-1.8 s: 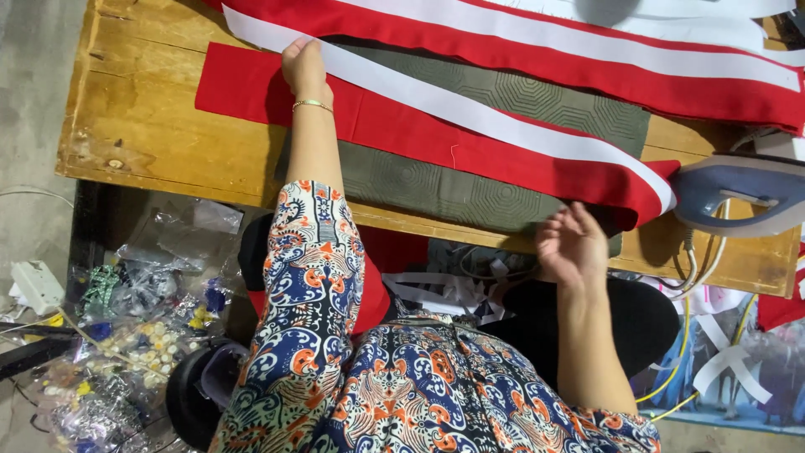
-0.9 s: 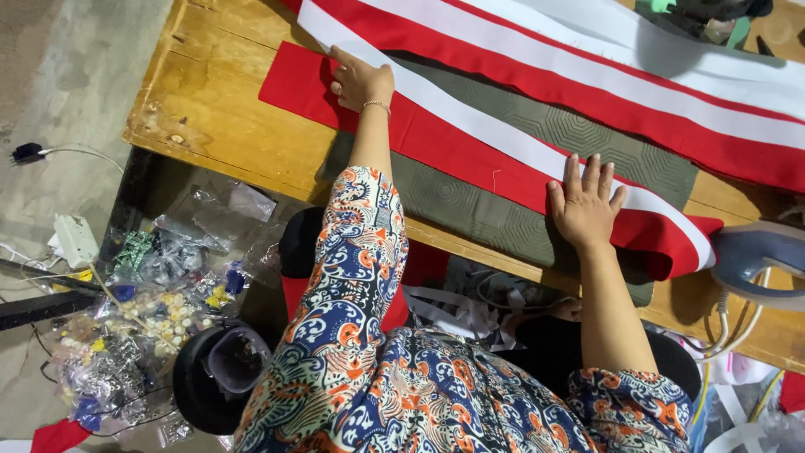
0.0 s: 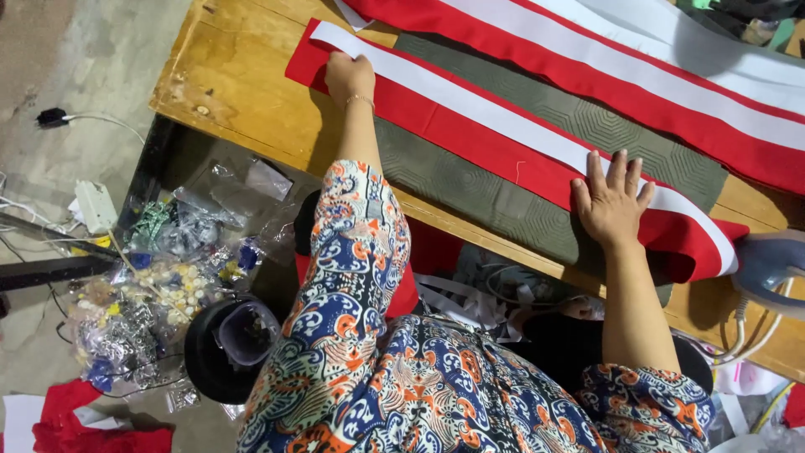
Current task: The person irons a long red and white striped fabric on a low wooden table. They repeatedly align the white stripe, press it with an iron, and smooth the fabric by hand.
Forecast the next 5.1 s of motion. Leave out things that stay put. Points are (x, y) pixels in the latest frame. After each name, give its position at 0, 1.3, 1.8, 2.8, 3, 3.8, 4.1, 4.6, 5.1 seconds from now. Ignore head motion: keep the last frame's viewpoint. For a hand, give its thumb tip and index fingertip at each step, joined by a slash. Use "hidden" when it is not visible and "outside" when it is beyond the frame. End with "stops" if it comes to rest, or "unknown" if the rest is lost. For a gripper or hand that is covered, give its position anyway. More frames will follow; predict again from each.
long red fabric strip: (522, 166) (522, 166) (522, 166) (552, 163) (560, 165) (532, 155) stops
narrow white fabric strip: (528, 133) (566, 141) (566, 141) (572, 136) (580, 136) (543, 126) stops
left hand: (358, 54)/(356, 61) (603, 194)/(610, 166) (586, 185)/(603, 155) (595, 180)/(610, 153) (597, 180)/(611, 154) (570, 137)/(560, 98) (490, 91)/(471, 56) (340, 45)/(303, 40) (320, 39)/(316, 33)
right hand: (577, 180)/(594, 153) (603, 197)/(619, 180) (624, 233)/(655, 208) (690, 238)/(778, 246) (674, 229)/(747, 223) (584, 166)/(620, 152) stops

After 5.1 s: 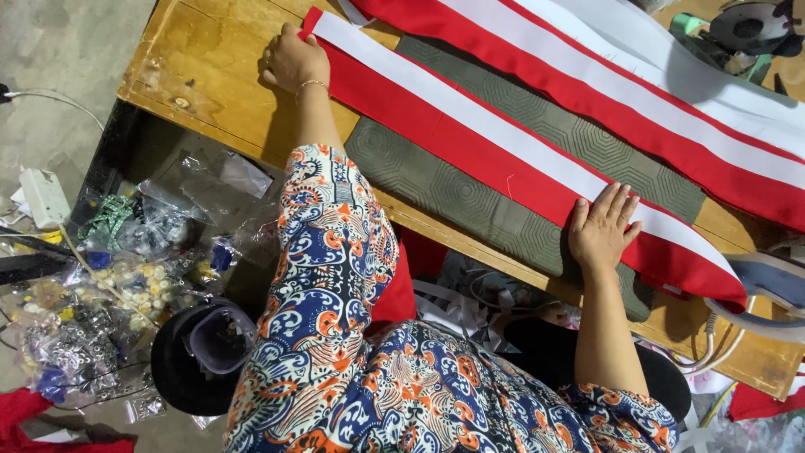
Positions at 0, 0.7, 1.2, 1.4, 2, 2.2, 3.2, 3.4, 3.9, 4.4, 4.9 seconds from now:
blue and white iron: (767, 294) (767, 294) (767, 294) (767, 294) (767, 294) (767, 294) (683, 186) (662, 159) (637, 190) (531, 129) (535, 132)
long red fabric strip: (523, 181) (537, 187) (537, 187) (537, 187) (537, 187) (537, 187) (537, 187) (537, 187) (537, 187) (537, 187) (548, 184)
narrow white fabric strip: (537, 154) (538, 151) (557, 162) (557, 162) (557, 162) (557, 162) (557, 162) (557, 162) (557, 162) (557, 162) (575, 163)
left hand: (304, 40)/(299, 34) (342, 47)/(308, 30) (331, 48)/(299, 26) (333, 44)/(326, 27) (602, 233)/(608, 204) (596, 227)/(609, 199) (535, 136)/(529, 110) (515, 133)/(504, 98) (454, 87)/(422, 57) (461, 85)/(431, 58) (454, 82)/(438, 59)
right hand: (584, 198)/(616, 185) (584, 197)/(619, 184) (590, 205)/(624, 191) (595, 213)/(629, 199) (602, 227)/(632, 211) (765, 343)/(793, 378) unknown

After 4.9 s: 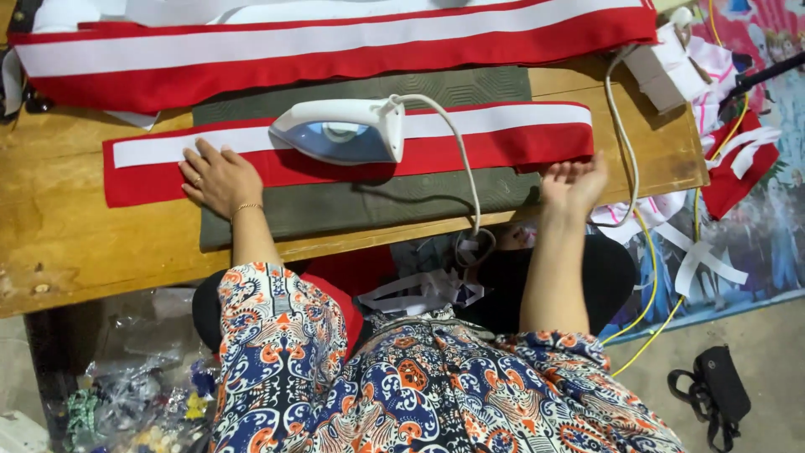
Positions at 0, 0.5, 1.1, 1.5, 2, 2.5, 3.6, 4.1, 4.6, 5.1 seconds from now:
blue and white iron: (342, 132) (342, 132) (342, 132) (337, 133) (516, 129) (364, 137) (442, 128) (316, 141) (351, 132) (497, 123)
narrow white fabric strip: (407, 127) (411, 127) (390, 136) stops
left hand: (224, 151)/(198, 142) (224, 148)/(199, 141) (222, 146)/(187, 140) (248, 161)/(222, 140) (249, 156)/(228, 136) (241, 159)/(231, 146) (253, 150)/(238, 140) (235, 158)/(223, 143) stops
right hand: (606, 147)/(585, 162) (639, 80)/(633, 80) (495, 66)/(504, 46) (294, 137)/(310, 112) (485, 127)/(517, 103) (316, 146)/(341, 114) (400, 136)/(434, 112) (261, 138)/(292, 114) (306, 129)/(339, 109) (464, 122)/(502, 98)

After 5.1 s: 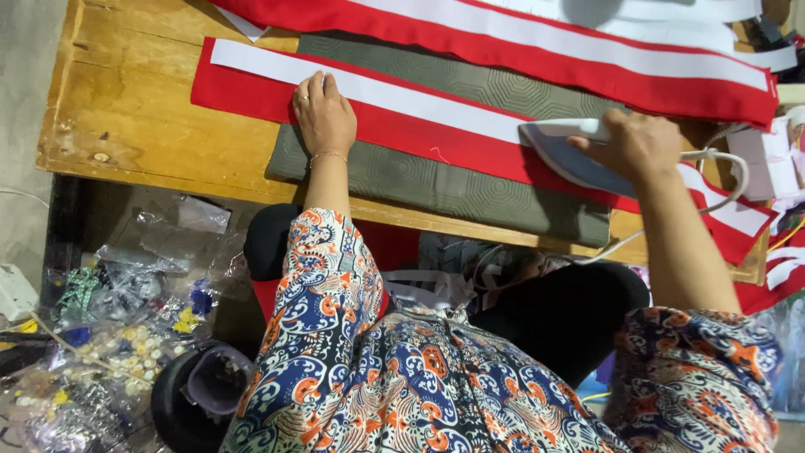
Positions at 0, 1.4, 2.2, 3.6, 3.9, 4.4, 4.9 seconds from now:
blue and white iron: (582, 154) (569, 147) (396, 96) (425, 113) (540, 142) (544, 138) (396, 100)
left hand: (337, 92)/(330, 76) (335, 92)/(326, 75) (328, 87)/(313, 80) (317, 85)/(308, 75) (322, 85)/(314, 79) (320, 92)/(311, 80) (318, 103)/(313, 84)
right hand: (568, 140)/(614, 131) (559, 136)/(604, 125) (371, 80)/(407, 62) (403, 103)/(439, 81) (523, 134)/(562, 119) (523, 129)/(566, 116) (366, 82)/(403, 71)

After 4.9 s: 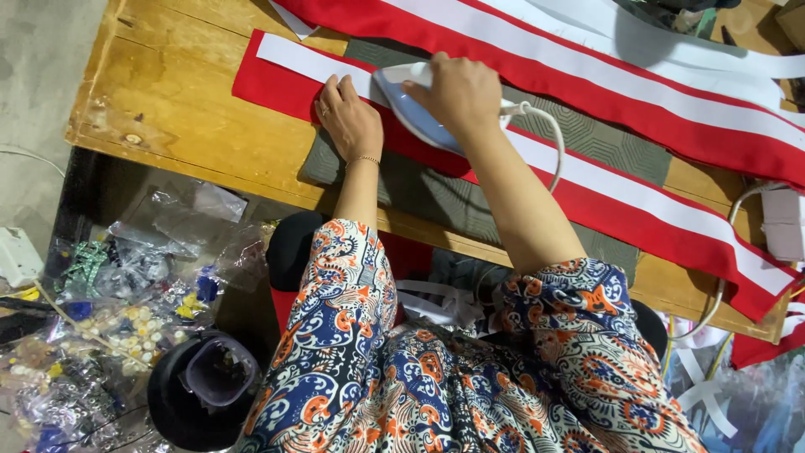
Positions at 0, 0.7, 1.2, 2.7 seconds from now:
blue and white iron: (430, 106) (435, 99) (464, 126) (652, 202)
left hand: (351, 98)/(349, 79) (348, 95)/(344, 74) (357, 90)/(350, 78) (371, 95)/(362, 82)
right hand: (405, 85)/(443, 78) (408, 83)/(444, 68) (443, 113)/(482, 100) (635, 190)/(679, 186)

